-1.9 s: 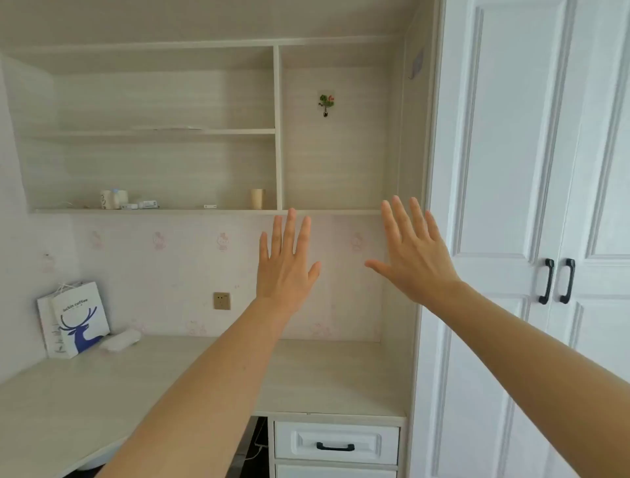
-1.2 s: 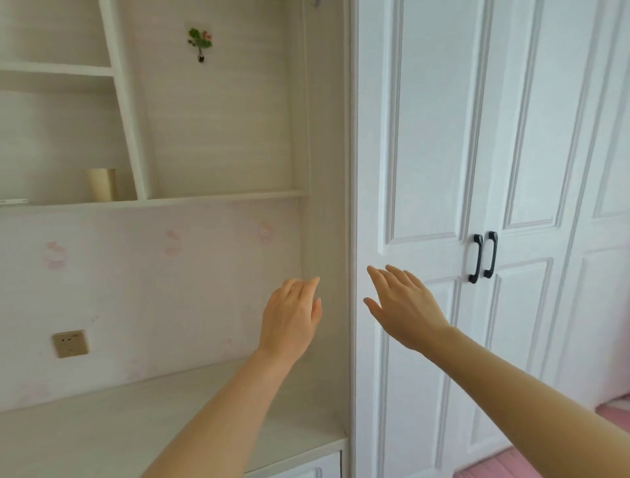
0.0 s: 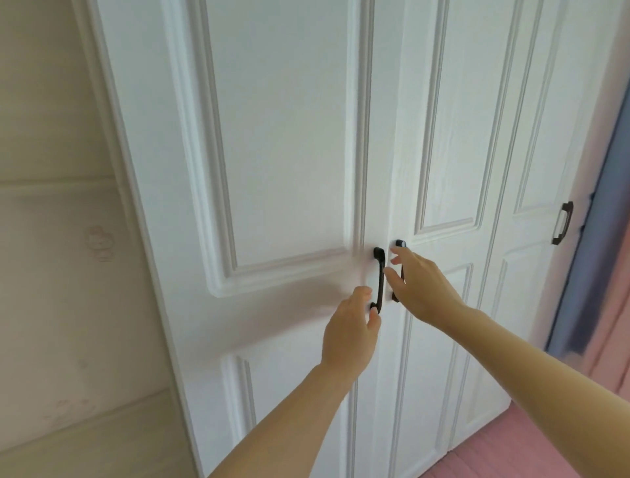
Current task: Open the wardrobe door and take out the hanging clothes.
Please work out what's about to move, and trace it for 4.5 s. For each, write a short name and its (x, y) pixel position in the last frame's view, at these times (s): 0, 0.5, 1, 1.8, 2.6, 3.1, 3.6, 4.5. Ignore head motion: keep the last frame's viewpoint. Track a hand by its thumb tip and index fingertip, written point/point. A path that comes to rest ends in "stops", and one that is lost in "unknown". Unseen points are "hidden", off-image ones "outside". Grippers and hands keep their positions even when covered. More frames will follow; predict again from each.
white wardrobe door with black handle: (281, 276) (281, 274) (290, 284) (300, 407) (197, 477) (163, 448) (145, 432) (13, 300)
left hand: (373, 307)/(372, 290) (386, 286)/(383, 266) (403, 302)/(404, 296) outside unknown
right hand: (389, 266)/(391, 249) (395, 227)/(395, 211) (411, 236)/(402, 231) (513, 393)/(494, 363) unknown

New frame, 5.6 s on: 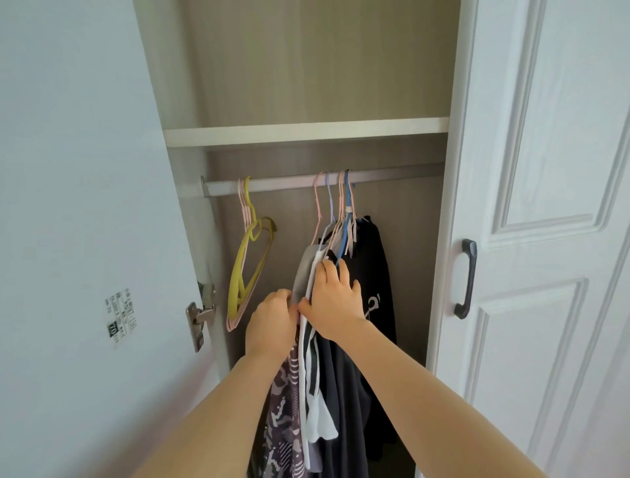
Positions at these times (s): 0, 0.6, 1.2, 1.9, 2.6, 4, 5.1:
camouflage jacket on pink hanger: (281, 414) (281, 414) (324, 355) (314, 353) (345, 432) hidden hidden
white garment on blue hanger: (304, 365) (304, 365) (356, 338) (355, 346) outside hidden hidden
left hand: (297, 297)/(293, 296) (334, 271)/(326, 261) (325, 238)/(327, 238) (304, 220)/(311, 219) (298, 273)/(311, 269) unknown
right hand: (301, 297)/(320, 261) (355, 291)/(360, 258) (345, 252)/(350, 236) (334, 234)/(338, 224) (355, 283)/(345, 287) unknown

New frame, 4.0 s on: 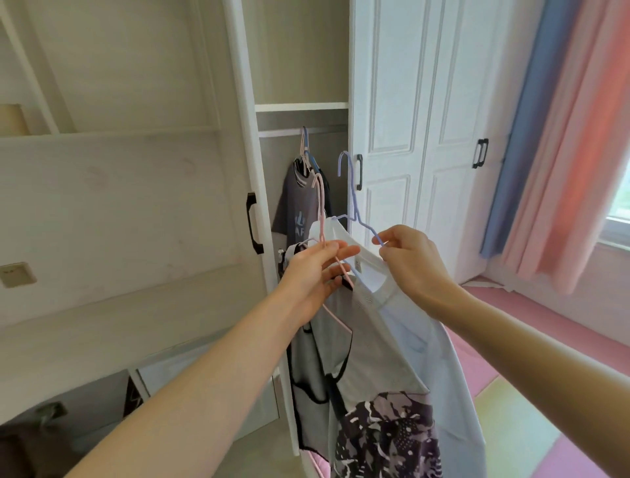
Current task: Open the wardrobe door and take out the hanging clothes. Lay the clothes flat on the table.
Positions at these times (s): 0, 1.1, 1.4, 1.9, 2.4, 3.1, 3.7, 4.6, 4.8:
camouflage jacket on pink hanger: (364, 394) outside outside outside outside outside outside outside outside
white garment on blue hanger: (438, 375) outside outside outside outside outside outside outside outside
left hand: (339, 246)/(348, 247) (246, 384)/(267, 364) outside/(104, 448) outside outside outside outside outside outside
right hand: (391, 247)/(373, 239) (382, 410)/(338, 420) outside outside outside outside outside outside outside

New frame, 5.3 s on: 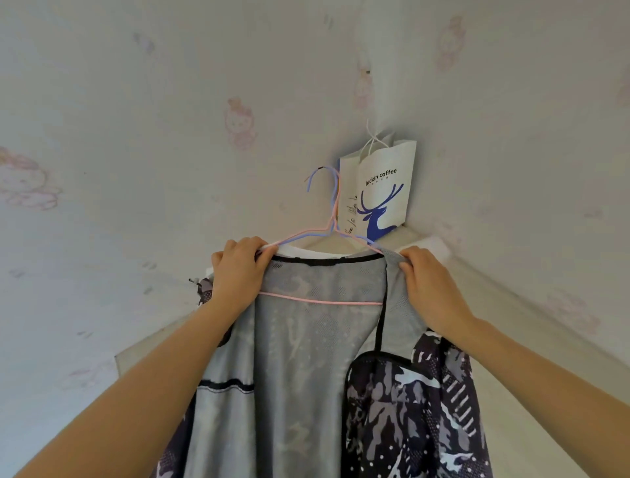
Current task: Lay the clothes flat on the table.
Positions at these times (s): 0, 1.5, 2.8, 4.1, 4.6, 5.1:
camouflage jacket on pink hanger: (320, 379) (325, 335) (313, 396) outside stops
white garment on blue hanger: (310, 253) (326, 254) (442, 375) stops
left hand: (269, 242)/(268, 251) (291, 271)/(302, 249) (322, 384)/(318, 357) outside unknown
right hand: (403, 260)/(401, 261) (377, 260)/(379, 264) (366, 365)/(369, 337) outside unknown

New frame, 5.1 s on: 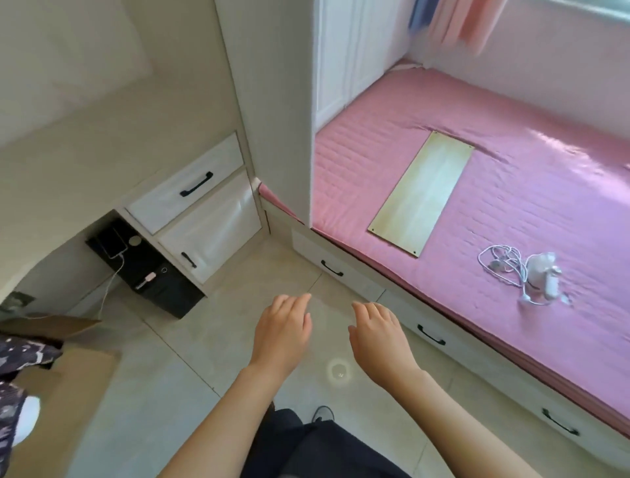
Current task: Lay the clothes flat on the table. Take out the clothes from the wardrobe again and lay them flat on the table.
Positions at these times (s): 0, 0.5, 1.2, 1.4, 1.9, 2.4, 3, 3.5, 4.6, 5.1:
left hand: (307, 314)/(307, 298) (362, 249)/(362, 228) (367, 157)/(366, 142) (368, 139)/(362, 124) (341, 72)/(333, 58) outside outside outside outside outside
right hand: (352, 324)/(354, 301) (408, 271)/(410, 252) (395, 163)/(397, 147) (394, 140)/(392, 127) (379, 74)/(373, 60) outside outside outside outside outside

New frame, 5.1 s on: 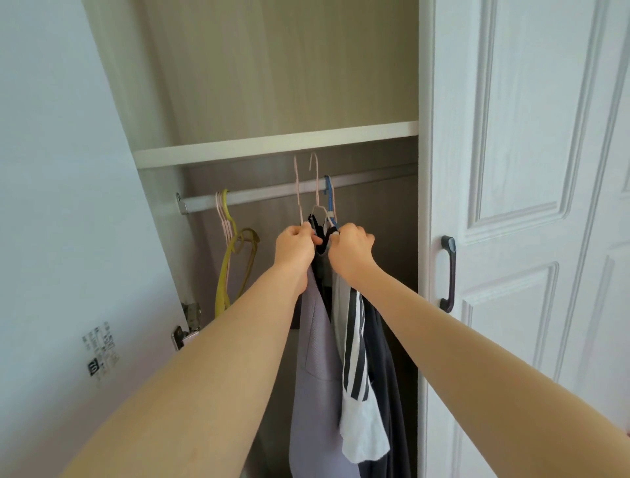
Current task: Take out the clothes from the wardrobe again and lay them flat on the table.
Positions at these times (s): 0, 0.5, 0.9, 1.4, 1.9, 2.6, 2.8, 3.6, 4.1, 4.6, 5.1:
purple T-shirt on pink hanger: (317, 379) (326, 464) outside outside hidden hidden hidden hidden hidden hidden hidden
white T-shirt with black stripes on hanger: (356, 365) (378, 425) outside outside hidden hidden hidden hidden hidden hidden hidden
left hand: (304, 224)/(315, 231) (300, 273)/(313, 280) (318, 402)/(339, 417) outside unknown
right hand: (338, 233)/(338, 237) (349, 281)/(343, 293) (385, 394)/(370, 412) unknown

